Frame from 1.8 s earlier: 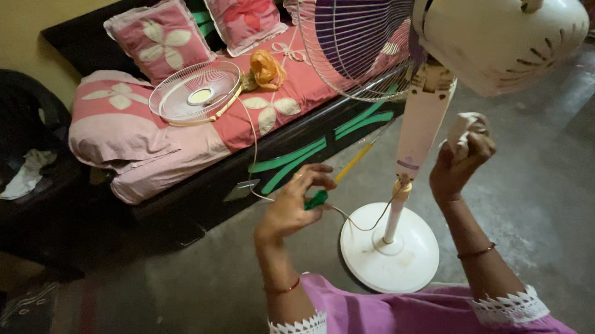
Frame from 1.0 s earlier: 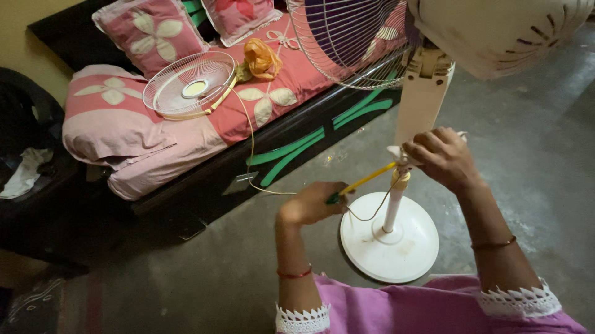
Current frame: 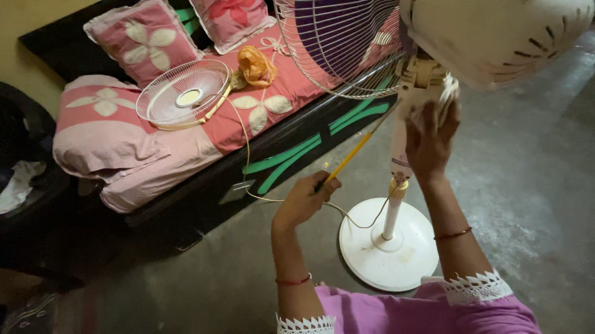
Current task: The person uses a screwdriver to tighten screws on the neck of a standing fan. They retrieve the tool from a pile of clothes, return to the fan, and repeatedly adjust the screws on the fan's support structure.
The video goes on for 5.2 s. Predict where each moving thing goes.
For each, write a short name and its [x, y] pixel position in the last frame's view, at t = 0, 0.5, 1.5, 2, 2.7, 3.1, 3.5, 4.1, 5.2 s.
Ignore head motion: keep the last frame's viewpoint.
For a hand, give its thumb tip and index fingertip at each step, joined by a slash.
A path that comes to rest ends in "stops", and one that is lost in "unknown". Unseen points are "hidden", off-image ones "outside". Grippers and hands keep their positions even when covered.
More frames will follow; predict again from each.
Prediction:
green-handled screwdriver with yellow shaft: [349, 157] [349, 154] [348, 157] [363, 166] [355, 168] [345, 169] [345, 167] [338, 166] [344, 167]
stained white cleaning cloth: [439, 97] [439, 111] [439, 110] [426, 146] [411, 176] [412, 190] [386, 197] [379, 198] [445, 147]
right hand: [409, 121]/[430, 102] [413, 129]/[420, 119] [421, 127]/[441, 114] [415, 160]/[422, 151] [398, 187]/[394, 176] [393, 192]/[399, 184] [380, 206]/[385, 196] [383, 194]/[389, 191] [436, 153]/[450, 147]

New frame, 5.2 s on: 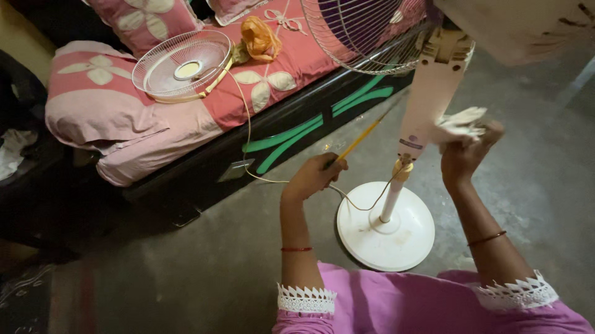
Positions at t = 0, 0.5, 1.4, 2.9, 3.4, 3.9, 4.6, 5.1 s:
green-handled screwdriver with yellow shaft: [354, 144] [365, 142] [375, 145] [377, 129] [379, 126] [365, 120] [371, 121] [364, 119]
stained white cleaning cloth: [458, 126] [426, 116] [428, 143] [443, 235] stops
left hand: [342, 164]/[343, 173] [347, 165]/[348, 174] [355, 169]/[357, 174] [363, 172]/[361, 153] [369, 162]/[369, 144] [314, 160]/[335, 124] [357, 169]/[343, 146] [289, 162]/[303, 150]
right hand: [447, 133]/[463, 127] [409, 136]/[427, 108] [416, 149]/[418, 140] [402, 126]/[407, 95] [403, 123]/[401, 92] [402, 115]/[385, 91] [403, 102]/[401, 80] [423, 91]/[445, 77]

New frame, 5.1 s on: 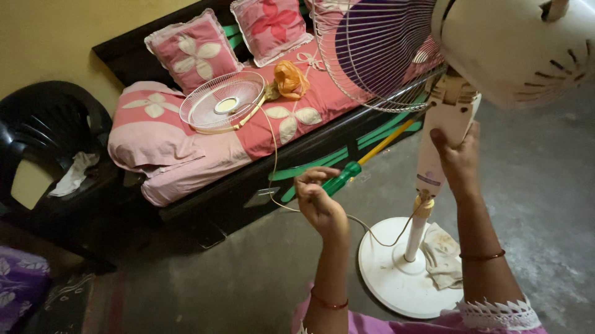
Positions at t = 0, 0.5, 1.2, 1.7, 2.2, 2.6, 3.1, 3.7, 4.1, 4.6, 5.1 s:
green-handled screwdriver with yellow shaft: [375, 151] [372, 154] [381, 156] [370, 150] [389, 158] [385, 164] [362, 145] [363, 149] [390, 166] [373, 150] [424, 173]
left hand: [307, 184]/[321, 174] [320, 196]/[325, 198] [343, 202]/[343, 186] [337, 176]/[323, 164] [381, 187]/[359, 178] [379, 202]/[370, 196] [309, 158]/[318, 160] [323, 167]/[330, 168] [395, 201]/[381, 195] [360, 173]/[345, 164] [428, 218]/[430, 212]
right hand: [435, 129]/[458, 117] [426, 134]/[446, 122] [424, 135]/[443, 123] [430, 135]/[450, 126] [430, 135]/[451, 123] [430, 136]/[453, 124] [432, 134]/[454, 123] [429, 134]/[451, 121] [429, 134]/[446, 123] [428, 134]/[456, 120] [437, 133]/[457, 120]

